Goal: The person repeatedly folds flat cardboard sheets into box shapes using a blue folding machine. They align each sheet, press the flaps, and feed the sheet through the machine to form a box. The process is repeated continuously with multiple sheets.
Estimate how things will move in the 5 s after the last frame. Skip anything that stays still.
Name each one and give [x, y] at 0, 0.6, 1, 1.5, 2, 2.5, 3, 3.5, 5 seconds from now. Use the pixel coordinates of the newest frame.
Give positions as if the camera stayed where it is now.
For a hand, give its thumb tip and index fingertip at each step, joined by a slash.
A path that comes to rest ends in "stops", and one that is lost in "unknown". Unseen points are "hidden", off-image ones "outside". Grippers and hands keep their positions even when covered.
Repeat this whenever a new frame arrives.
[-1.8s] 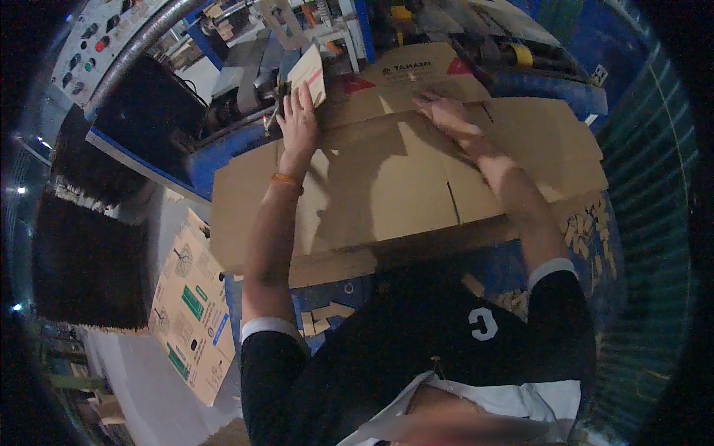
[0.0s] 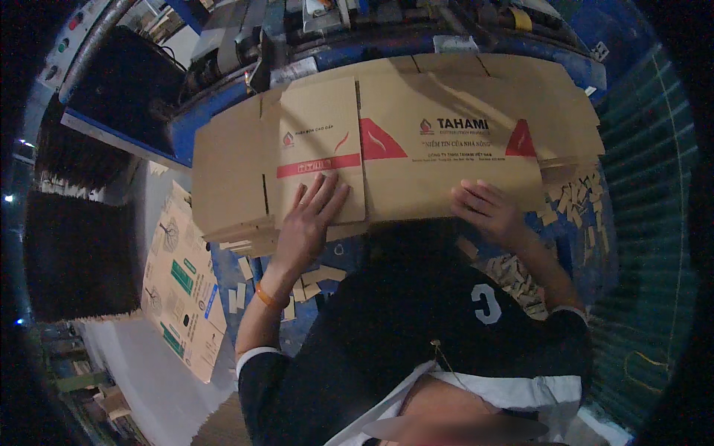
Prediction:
brown TAHAMI cardboard sheet: [404, 151] [371, 58] [403, 2] hidden hidden hidden hidden hidden hidden
brown TAHAMI cardboard sheet: hidden [390, 137] [390, 137] [405, 133] [399, 112] [402, 149] [390, 142] [384, 141] [379, 59]
left hand: [321, 214]/[344, 185] [298, 96]/[301, 65] [251, 133]/[207, 129] [213, 191]/[184, 210] [192, 187]/[190, 180] [322, 215]/[344, 181] [352, 216]/[355, 178] [278, 133]/[281, 139] [319, 79]/[316, 54]
right hand: [472, 217]/[458, 206] [429, 95]/[417, 82] [451, 78]/[456, 56] [542, 132]/[557, 127] [588, 112]/[597, 105] [470, 218]/[459, 204] [406, 143]/[407, 140] [340, 129]/[341, 136] [445, 78]/[436, 64]

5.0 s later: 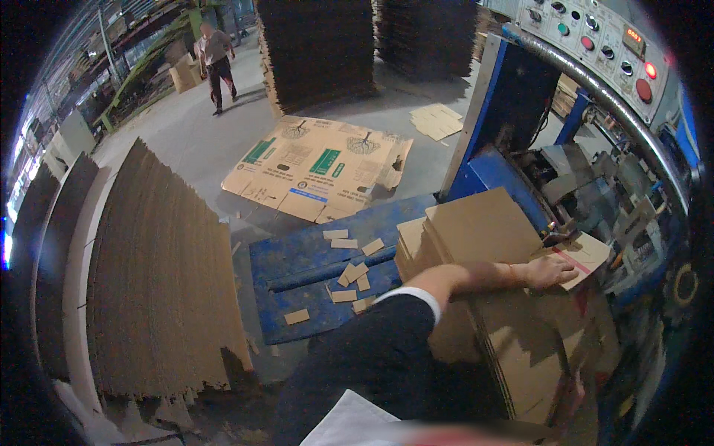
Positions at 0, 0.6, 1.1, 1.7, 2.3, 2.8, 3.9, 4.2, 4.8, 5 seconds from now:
brown TAHAMI cardboard sheet: [508, 307] [508, 307] [508, 307] [508, 307] [508, 307] [508, 307] [536, 338] [538, 340] [550, 321] [549, 328]
left hand: [559, 282]/[576, 273] [320, 62]/[291, 68] [244, 88]/[231, 83] [311, 356]/[317, 355] [294, 346]/[297, 336] [291, 374]/[298, 362] [498, 274]/[475, 238] [494, 272]/[471, 239] [482, 227]/[457, 211] [481, 213]/[476, 207]
right hand: [570, 374]/[579, 362] [590, 350]/[599, 341] [549, 359]/[563, 347] [337, 347]/[348, 334] [328, 358]/[340, 348] [344, 393]/[354, 390] [547, 430]/[559, 434] outside outside unknown

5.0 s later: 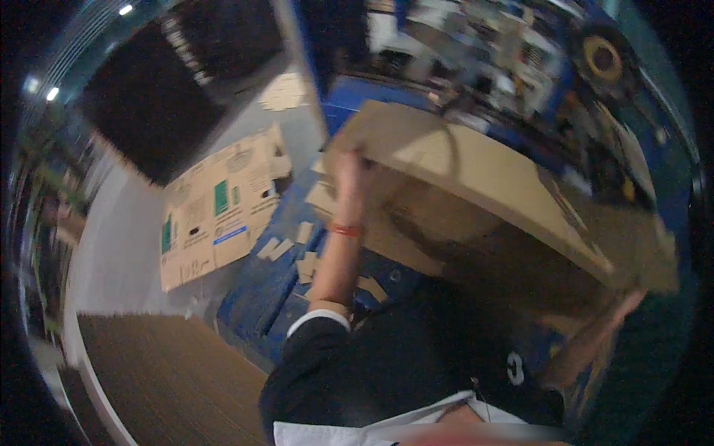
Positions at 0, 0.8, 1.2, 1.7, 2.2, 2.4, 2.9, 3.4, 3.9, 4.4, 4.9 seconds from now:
brown TAHAMI cardboard sheet: [496, 184] [518, 224] [528, 212] [536, 143] hidden hidden hidden hidden hidden hidden hidden
brown TAHAMI cardboard sheet: hidden [388, 145] [388, 145] [388, 145] [513, 210] [515, 219] [531, 214] [507, 213] [523, 194] [534, 161] hidden
left hand: [360, 137]/[355, 135] [422, 229]/[455, 218] [428, 217]/[461, 199] [468, 117]/[474, 98] [338, 164]/[300, 165] [337, 156]/[297, 156] [335, 139]/[332, 134] [406, 214]/[434, 197] [427, 179]/[459, 164] [450, 143]/[470, 130] [372, 138]/[335, 127]
right hand: [638, 278]/[638, 270] [525, 304]/[531, 287] [536, 286]/[541, 269] [545, 190]/[544, 178] [596, 270]/[610, 279] [584, 287]/[598, 296] [637, 279]/[647, 282] [526, 281]/[526, 262] [534, 268]/[537, 245] [558, 222]/[563, 203] [594, 248]/[605, 253]

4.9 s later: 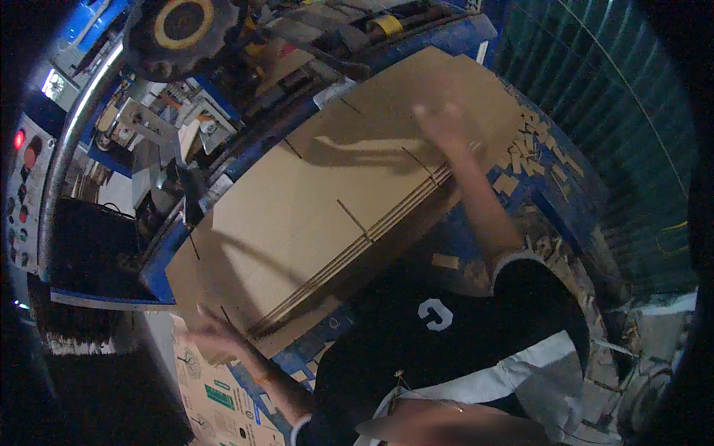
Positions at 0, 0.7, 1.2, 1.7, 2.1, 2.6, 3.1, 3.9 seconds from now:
brown TAHAMI cardboard sheet: [335, 201] [307, 187] [339, 216] [313, 194] [277, 134] hidden hidden hidden
brown TAHAMI cardboard sheet: hidden hidden [200, 311] [200, 311] [200, 311] [200, 311] [336, 193] [319, 191]
left hand: [197, 300]/[178, 322] [183, 326]/[178, 328] [284, 316]/[280, 292] [251, 287]/[250, 258] [217, 197]/[191, 180] [220, 330]/[199, 357] [205, 326]/[183, 331] [188, 353]/[181, 346]
right hand: [419, 110]/[434, 95] [482, 79]/[489, 75] [415, 247]/[397, 243] [388, 203]/[365, 198] [306, 137]/[300, 126] [472, 130]/[485, 111] [468, 68]/[475, 66] [487, 89]/[484, 86]

